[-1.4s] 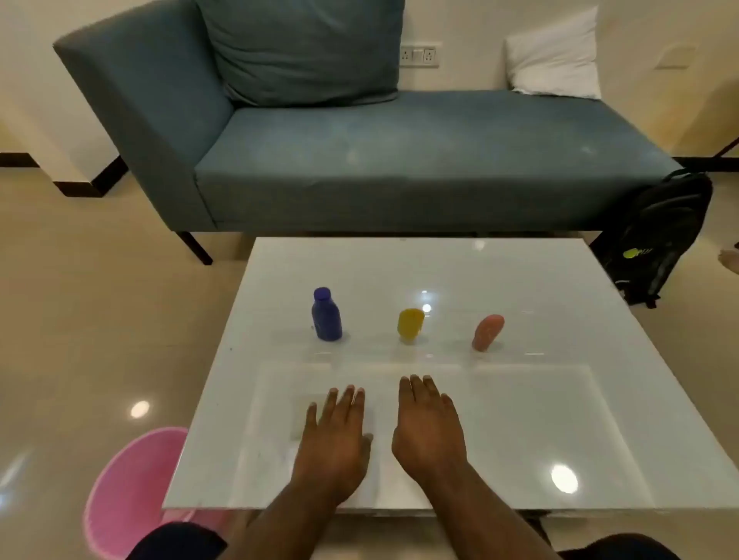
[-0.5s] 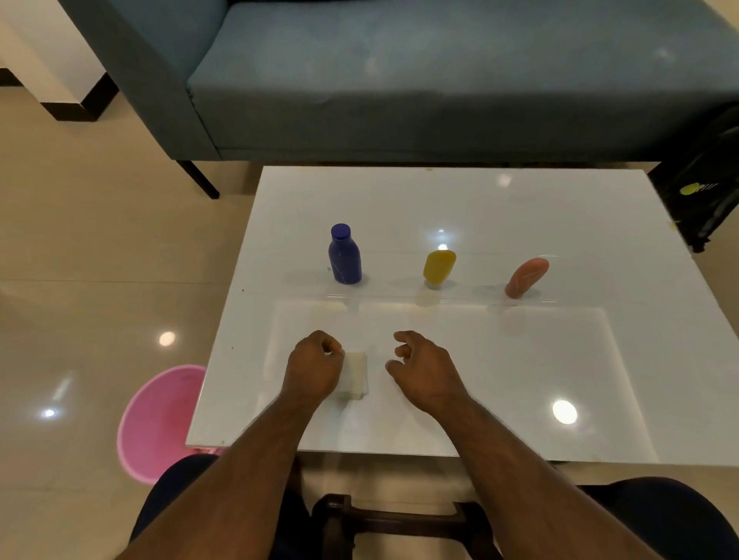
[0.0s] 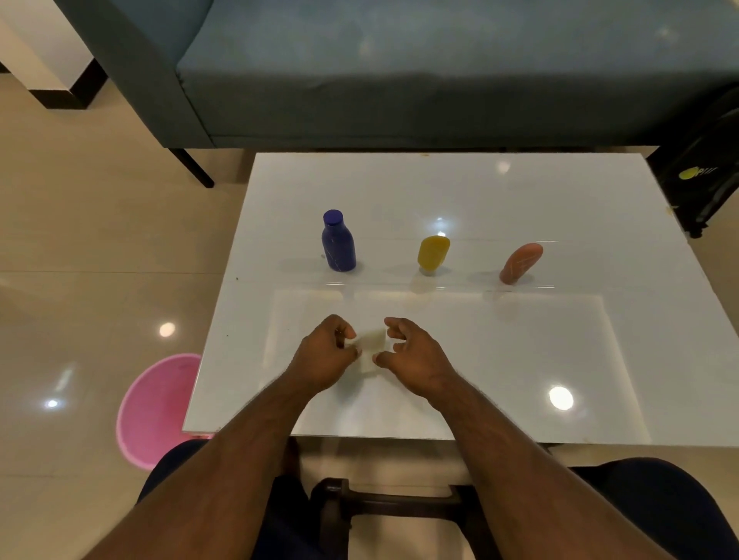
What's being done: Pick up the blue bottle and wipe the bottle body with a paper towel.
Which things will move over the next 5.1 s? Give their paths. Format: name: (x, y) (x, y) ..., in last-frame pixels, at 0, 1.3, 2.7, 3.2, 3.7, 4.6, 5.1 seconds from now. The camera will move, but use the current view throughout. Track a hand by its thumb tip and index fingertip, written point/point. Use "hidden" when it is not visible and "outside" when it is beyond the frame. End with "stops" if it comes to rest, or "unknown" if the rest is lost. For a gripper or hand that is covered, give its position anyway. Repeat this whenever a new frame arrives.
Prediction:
blue plastic bottle: (338, 242) (343, 290) (356, 391) (347, 393) (368, 451) (402, 433) (392, 411)
folded white paper towel: (368, 348) (426, 339) (531, 559) outside hidden hidden hidden
left hand: (354, 346)/(349, 338) (358, 290)/(354, 258) (325, 412)/(352, 340) (301, 389)/(348, 349) (326, 399)/(402, 422) (362, 375)/(437, 409) (365, 357)/(436, 371)
right hand: (374, 354)/(388, 318) (426, 333)/(423, 326) (447, 361)/(455, 337) (486, 392)/(487, 368) (402, 394)/(402, 378) (420, 397)/(407, 352) (411, 434)/(381, 405)

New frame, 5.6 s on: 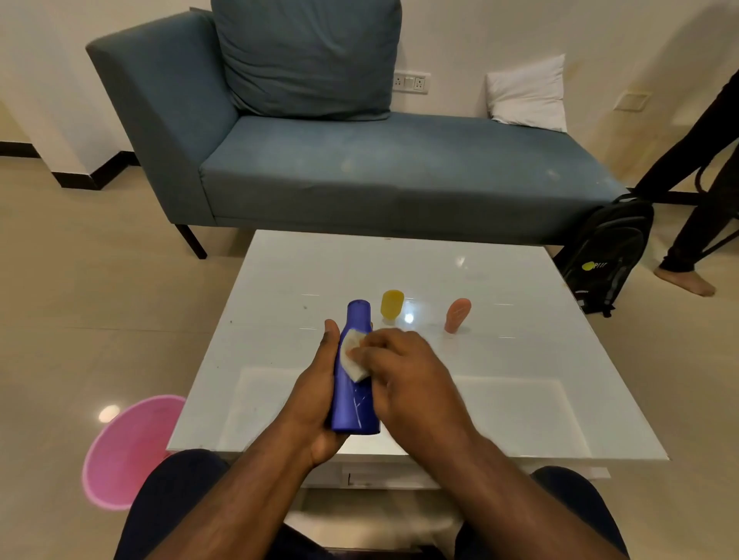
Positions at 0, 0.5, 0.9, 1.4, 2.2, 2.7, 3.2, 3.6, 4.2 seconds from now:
blue plastic bottle: (353, 376) (355, 373) (341, 364) (340, 350) (348, 352) (362, 352) (354, 363) (349, 352) (350, 330)
folded white paper towel: (354, 354) (360, 338) (340, 365) (349, 372) (359, 345) (363, 311) (350, 326) (338, 344) (341, 350)
left hand: (340, 326)/(380, 345) (340, 325)/(382, 344) (333, 319)/(375, 338) (325, 312)/(364, 332) (332, 317)/(370, 333) (346, 310)/(381, 327) (331, 313)/(378, 330) (321, 307)/(369, 324) (337, 298)/(368, 319)
right hand: (365, 368)/(352, 356) (367, 355)/(355, 340) (349, 389)/(338, 372) (361, 388)/(348, 366) (368, 349)/(359, 341) (364, 314)/(361, 310) (340, 322)/(341, 326) (336, 337)/(336, 346) (345, 362)/(336, 343)

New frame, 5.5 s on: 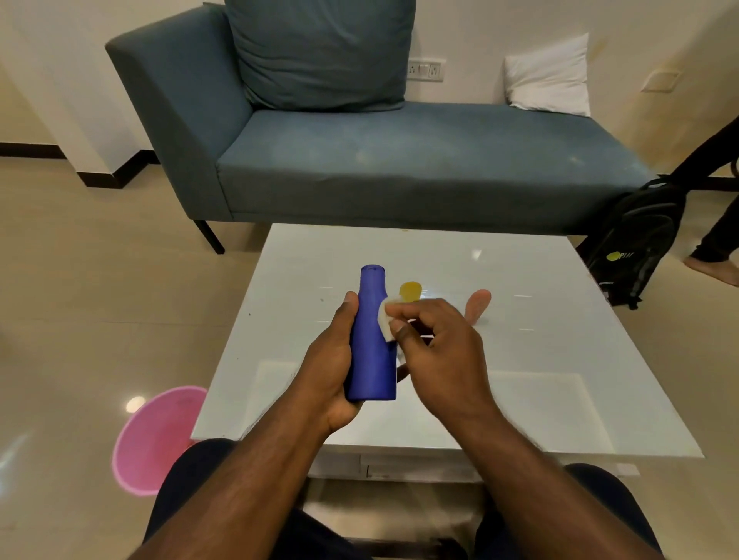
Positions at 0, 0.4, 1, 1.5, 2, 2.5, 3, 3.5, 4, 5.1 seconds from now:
blue plastic bottle: (371, 339) (369, 338) (380, 352) (371, 353) (368, 343) (362, 337) (356, 319) (359, 318) (362, 320) (382, 350)
folded white paper towel: (388, 319) (384, 321) (389, 293) (365, 336) (363, 353) (380, 342) (363, 358) (382, 346) (371, 331) (390, 309)
left hand: (360, 300)/(390, 311) (355, 301)/(387, 310) (353, 308)/(400, 329) (342, 302)/(392, 311) (344, 304)/(389, 320) (347, 301)/(379, 317) (333, 291)/(377, 306) (353, 281)/(362, 295) (358, 294)/(384, 307) (366, 319)/(399, 333)
right hand: (394, 314)/(389, 309) (390, 318)/(385, 316) (391, 306)/(383, 298) (378, 356)/(363, 341) (375, 352)/(367, 348) (385, 343)/(375, 337) (370, 382)/(358, 350) (388, 349)/(379, 336) (374, 341)/(367, 327) (389, 322)/(389, 300)

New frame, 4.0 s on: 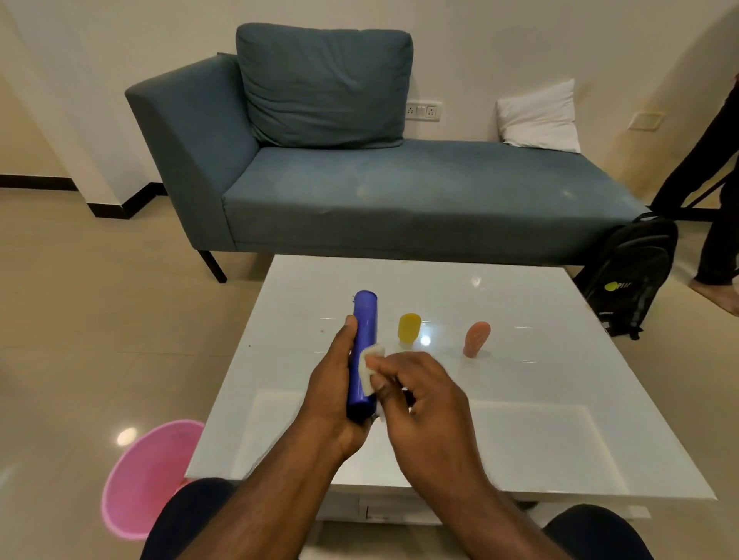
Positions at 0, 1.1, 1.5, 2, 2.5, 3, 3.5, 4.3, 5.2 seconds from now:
blue plastic bottle: (361, 354) (382, 385) (389, 381) (382, 381) (375, 378) (379, 377) (384, 376) (382, 381) (372, 373)
folded white paper towel: (371, 368) (390, 345) (401, 334) (389, 364) (398, 359) (401, 343) (403, 326) (394, 348) (384, 389)
left hand: (358, 329)/(384, 342) (365, 354)/(398, 367) (366, 344)/(397, 364) (369, 346)/(395, 358) (365, 345)/(392, 354) (369, 347)/(395, 359) (378, 345)/(405, 365) (382, 347)/(399, 359) (371, 333)/(381, 346)
right hand: (373, 378)/(366, 363) (388, 357)/(388, 336) (396, 337)/(392, 335) (393, 378)/(386, 356) (402, 360)/(398, 346) (406, 342)/(401, 329) (410, 331)/(405, 319) (395, 355)/(390, 344) (395, 392)/(382, 377)

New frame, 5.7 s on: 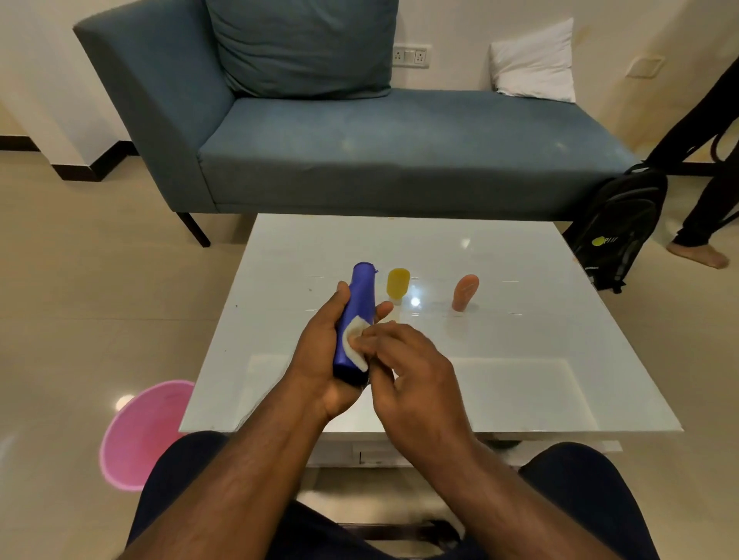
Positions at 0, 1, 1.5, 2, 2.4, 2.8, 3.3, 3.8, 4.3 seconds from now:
blue plastic bottle: (357, 322) (350, 322) (339, 312) (337, 316) (345, 319) (345, 313) (352, 309) (353, 311) (363, 320)
folded white paper towel: (356, 343) (349, 353) (354, 342) (355, 338) (366, 339) (377, 328) (373, 333) (366, 331) (379, 303)
left hand: (348, 289)/(381, 304) (337, 295)/(373, 306) (321, 284)/(359, 297) (322, 292)/(358, 300) (333, 296)/(366, 302) (334, 289)/(363, 292) (342, 279)/(370, 285) (343, 281)/(364, 283) (349, 288)/(376, 283)
right hand: (364, 356)/(351, 339) (362, 368)/(347, 346) (367, 361)/(353, 335) (361, 354)/(359, 334) (375, 354)/(369, 335) (382, 342)/(379, 324) (375, 338)/(368, 324) (369, 340)/(362, 328) (381, 314)/(373, 314)

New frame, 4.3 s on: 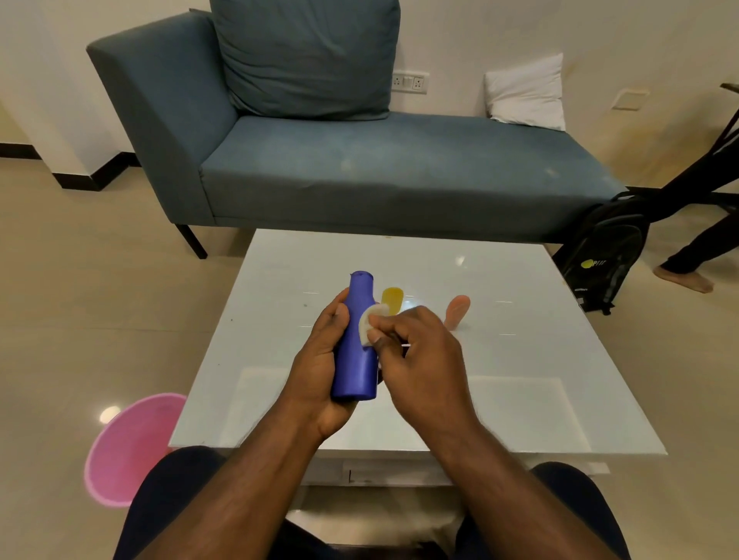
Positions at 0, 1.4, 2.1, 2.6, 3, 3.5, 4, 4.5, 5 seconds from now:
blue plastic bottle: (356, 339) (370, 353) (379, 361) (376, 365) (379, 365) (375, 368) (374, 364) (367, 358) (367, 358)
folded white paper towel: (372, 324) (373, 320) (392, 309) (399, 325) (397, 323) (381, 326) (385, 323) (363, 358) (377, 341)
left hand: (343, 309)/(369, 304) (366, 321)/(388, 334) (390, 328)/(387, 316) (400, 347)/(388, 326) (373, 326)/(394, 331) (354, 319)/(394, 331) (351, 316)/(392, 327) (360, 316)/(384, 329) (367, 335)/(375, 323)
right hand: (373, 335)/(365, 335) (368, 336)/(362, 338) (401, 319)/(393, 310) (398, 334)/(395, 317) (394, 339)/(387, 322) (384, 329)/(376, 324) (384, 340)/(377, 328) (359, 372)/(351, 355) (381, 347)/(373, 340)

